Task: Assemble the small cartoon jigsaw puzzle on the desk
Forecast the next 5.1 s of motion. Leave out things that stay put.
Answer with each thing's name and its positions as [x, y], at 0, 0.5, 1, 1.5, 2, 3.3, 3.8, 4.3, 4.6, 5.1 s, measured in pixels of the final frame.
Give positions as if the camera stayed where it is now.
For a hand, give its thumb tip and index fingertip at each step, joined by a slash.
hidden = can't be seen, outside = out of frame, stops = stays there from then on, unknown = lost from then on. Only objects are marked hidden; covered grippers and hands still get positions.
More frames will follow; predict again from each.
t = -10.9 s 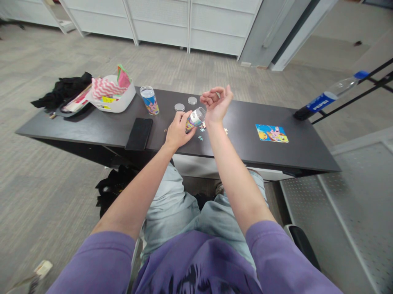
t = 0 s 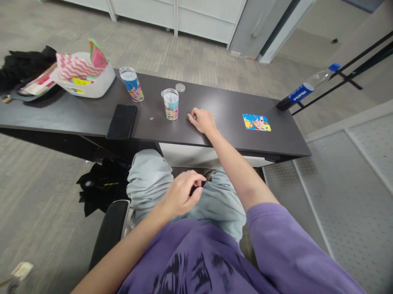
small handful of jigsaw pieces: [195, 116] [196, 118] [199, 71] [191, 67] hidden hidden hidden hidden hidden hidden
small handful of jigsaw pieces: hidden hidden hidden hidden hidden [207, 120] [208, 120] [207, 122] [210, 116] [216, 105]
left hand: [203, 185]/[204, 183] [209, 211]/[206, 203] [206, 207]/[205, 198] [207, 207]/[206, 197] [206, 206]/[205, 196] stops
right hand: [189, 116]/[190, 119] [190, 113]/[197, 119] [207, 45]/[199, 74] [202, 37]/[189, 66] [205, 35]/[189, 63] [202, 119]/[205, 123] [204, 120]/[205, 124] [201, 118]/[209, 127] [219, 88]/[222, 110] [226, 96]/[223, 105]

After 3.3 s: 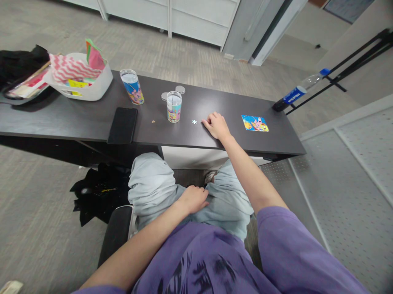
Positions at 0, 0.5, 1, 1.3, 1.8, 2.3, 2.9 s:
small handful of jigsaw pieces: [208, 122] [209, 122] [208, 123] [212, 117] [217, 107] hidden hidden
right hand: [203, 121]/[206, 125] [205, 122]/[206, 126] [202, 120]/[210, 128] [221, 91]/[223, 112] [227, 98]/[224, 107] [223, 57]/[207, 76] [206, 45]/[192, 68]

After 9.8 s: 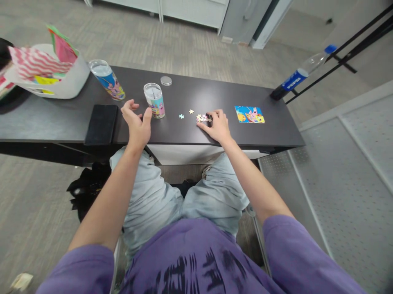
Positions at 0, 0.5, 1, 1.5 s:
left hand: [150, 107]/[135, 99] [157, 111]/[140, 102] [157, 111]/[141, 102] [157, 109]/[144, 103]
right hand: [197, 124]/[205, 115] [200, 122]/[200, 119] [200, 121]/[200, 118] [196, 121]/[196, 116]

